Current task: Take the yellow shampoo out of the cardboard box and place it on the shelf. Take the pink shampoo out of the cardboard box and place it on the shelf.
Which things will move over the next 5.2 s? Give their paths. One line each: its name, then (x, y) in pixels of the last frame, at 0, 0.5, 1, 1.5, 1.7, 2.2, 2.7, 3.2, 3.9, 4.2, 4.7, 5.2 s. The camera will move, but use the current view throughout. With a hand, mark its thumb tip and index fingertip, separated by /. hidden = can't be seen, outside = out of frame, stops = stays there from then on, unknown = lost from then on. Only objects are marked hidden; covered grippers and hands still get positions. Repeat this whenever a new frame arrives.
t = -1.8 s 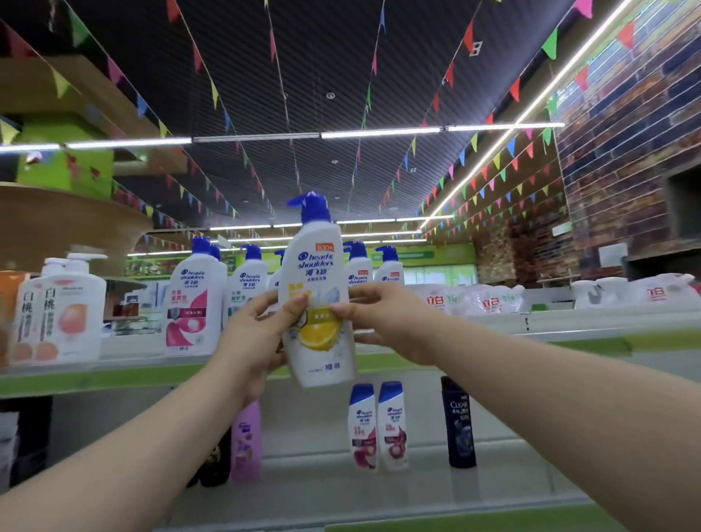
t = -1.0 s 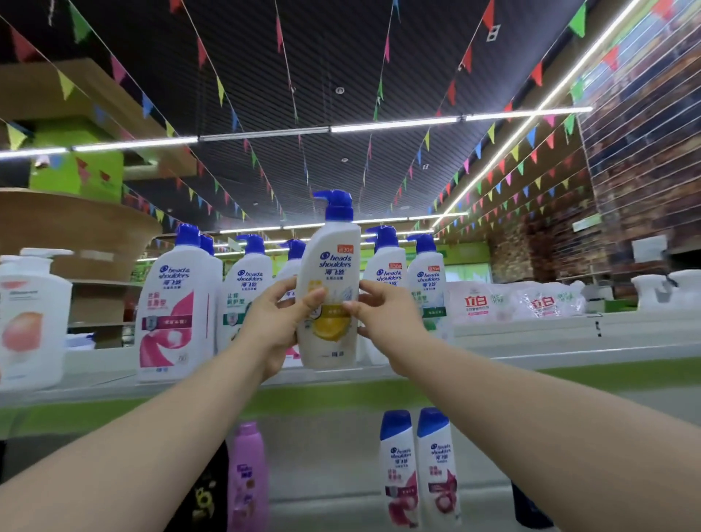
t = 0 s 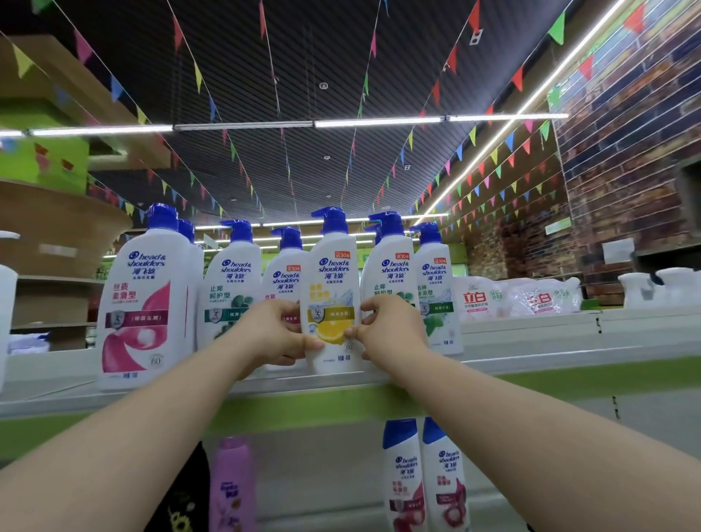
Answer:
left hand: (324, 346)/(321, 320) (330, 342)/(325, 318) (332, 342)/(322, 324) (307, 317)/(298, 305) (317, 317)/(308, 310) (348, 389)/(349, 388) (338, 435)/(330, 429) outside unknown
right hand: (342, 328)/(357, 304) (343, 327)/(357, 326) (344, 327)/(358, 321) (366, 308)/(373, 304) (375, 320)/(381, 315) (451, 392)/(450, 393) (508, 412)/(507, 414) outside outside unknown

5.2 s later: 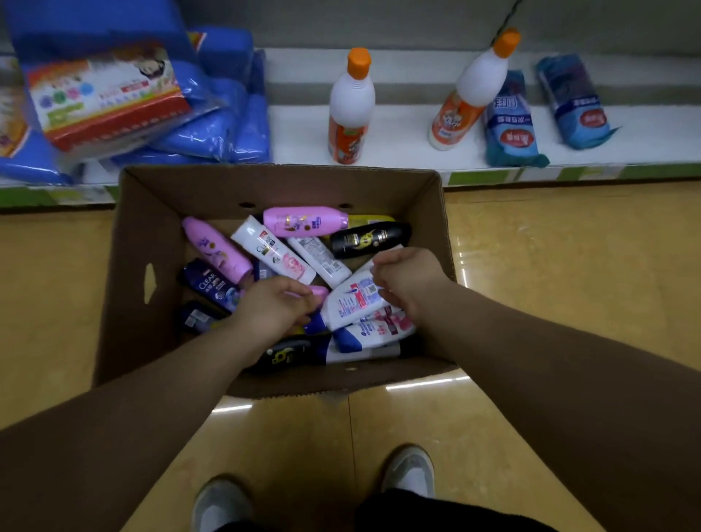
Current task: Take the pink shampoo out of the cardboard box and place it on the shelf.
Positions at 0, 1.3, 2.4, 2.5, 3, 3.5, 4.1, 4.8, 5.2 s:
Head & Shoulders pump bottle with pink label: (356, 296) (353, 301) (323, 270) (321, 270) (303, 272) (279, 261) hidden hidden hidden
left hand: (322, 294)/(316, 293) (345, 308)/(331, 283) (315, 258)/(319, 253) (313, 262)/(317, 257) (299, 269)/(300, 262) (281, 263)/(284, 253) unknown
right hand: (373, 269)/(367, 263) (374, 303)/(353, 264) (319, 270)/(315, 259) (318, 270)/(318, 258) (307, 276)/(308, 258) (296, 272)/(299, 251) unknown

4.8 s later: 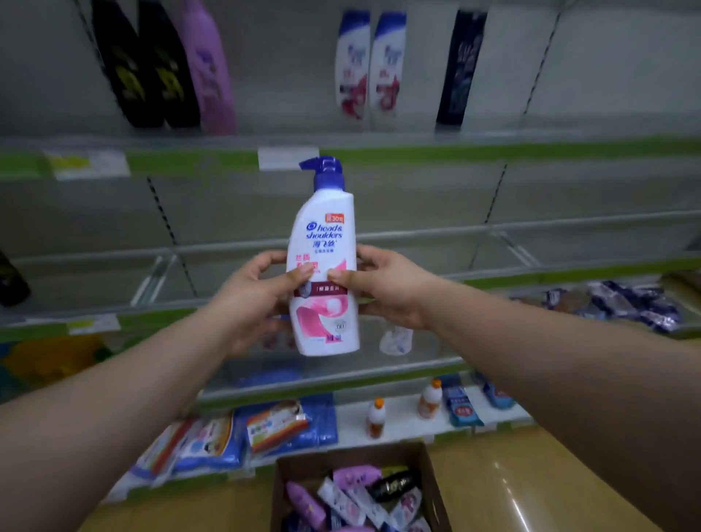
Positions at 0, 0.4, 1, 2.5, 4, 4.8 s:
Head & Shoulders pump bottle with pink label: (323, 265) (306, 72) outside outside outside outside
left hand: (314, 268)/(306, 259) (286, 46)/(277, 42) outside outside outside outside
right hand: (326, 276)/(324, 260) (310, 68)/(306, 46) outside outside outside outside

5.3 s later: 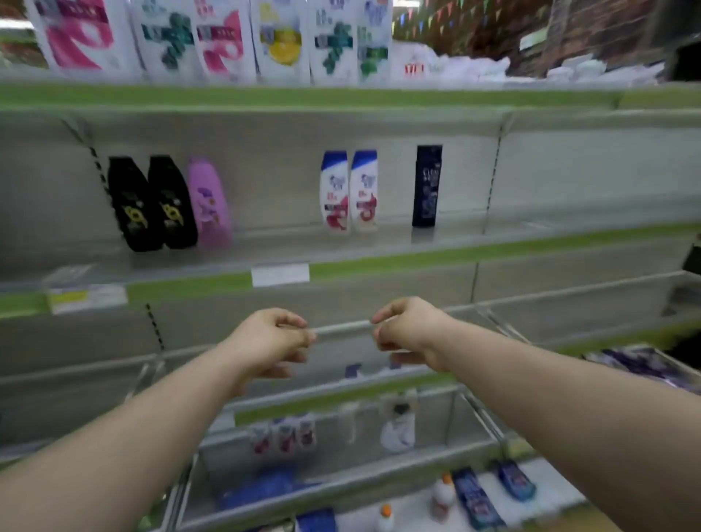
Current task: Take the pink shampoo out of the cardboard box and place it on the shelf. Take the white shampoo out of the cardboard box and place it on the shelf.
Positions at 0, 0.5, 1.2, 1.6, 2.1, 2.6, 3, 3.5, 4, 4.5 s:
left hand: (316, 334)/(311, 326) (354, 516)/(352, 510) outside outside outside outside outside outside outside outside
right hand: (378, 334)/(371, 321) (404, 485)/(397, 473) outside outside outside outside outside outside outside outside

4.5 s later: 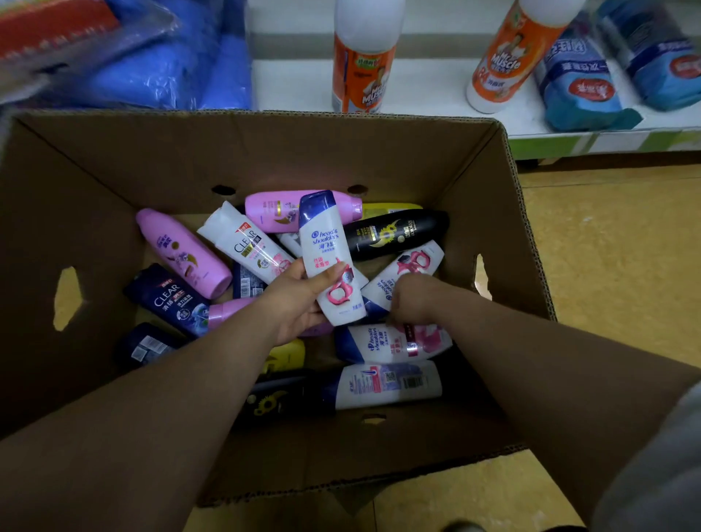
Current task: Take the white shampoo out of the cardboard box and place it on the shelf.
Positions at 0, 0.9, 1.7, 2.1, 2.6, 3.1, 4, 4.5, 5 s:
small white blue-capped shampoo bottle with pink ring design: (330, 259) (307, 234) (314, 239) (329, 242) (332, 243) (305, 250) hidden hidden hidden
small white blue-capped shampoo bottle with pink swirl design: (394, 341) (400, 305) (396, 268) (403, 304) (417, 324) (417, 324) (417, 324) (417, 324) hidden
left hand: (345, 267)/(339, 260) (322, 235)/(324, 234) (323, 237)/(328, 238) (331, 236)/(341, 240) (334, 238)/(346, 242) (306, 252)/(318, 251) unknown
right hand: (382, 323)/(397, 316) (387, 312)/(389, 306) (378, 276)/(392, 266) (378, 282)/(395, 261) (356, 239)/(352, 242) (320, 263)/(319, 253) unknown

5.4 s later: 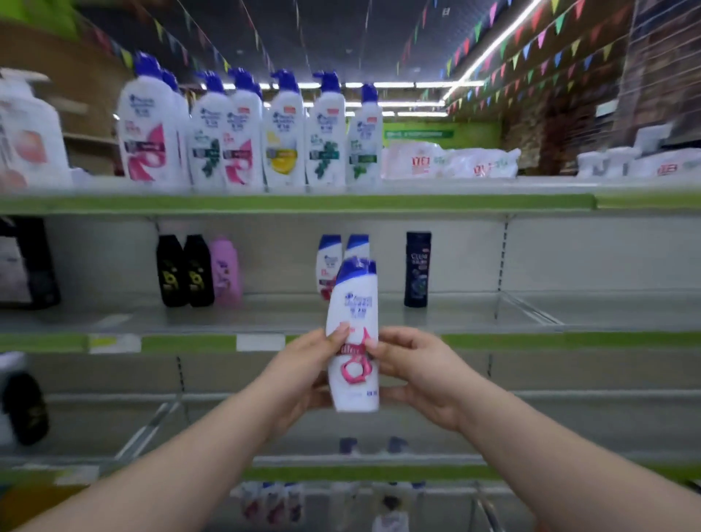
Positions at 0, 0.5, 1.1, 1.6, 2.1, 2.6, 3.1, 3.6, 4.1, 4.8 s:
small white blue-capped shampoo bottle with pink ring design: (353, 336) (302, 287) (315, 278) (365, 280) (361, 278) (358, 274) (358, 270) (355, 275) (355, 275) hidden
left hand: (352, 330)/(362, 339) (300, 284)/(314, 293) (313, 272)/(323, 284) (350, 291)/(351, 280) (352, 294)/(347, 287) (350, 298)/(344, 290) (352, 299)/(348, 289) (320, 299)/(321, 296) (283, 390)/(281, 389) outside
right hand: (362, 346)/(353, 341) (312, 297)/(305, 291) (318, 289)/(316, 289) (366, 297)/(368, 285) (365, 295)/(371, 285) (360, 296)/(368, 286) (354, 292)/(365, 285) (346, 303)/(353, 304) (333, 382)/(336, 383) outside

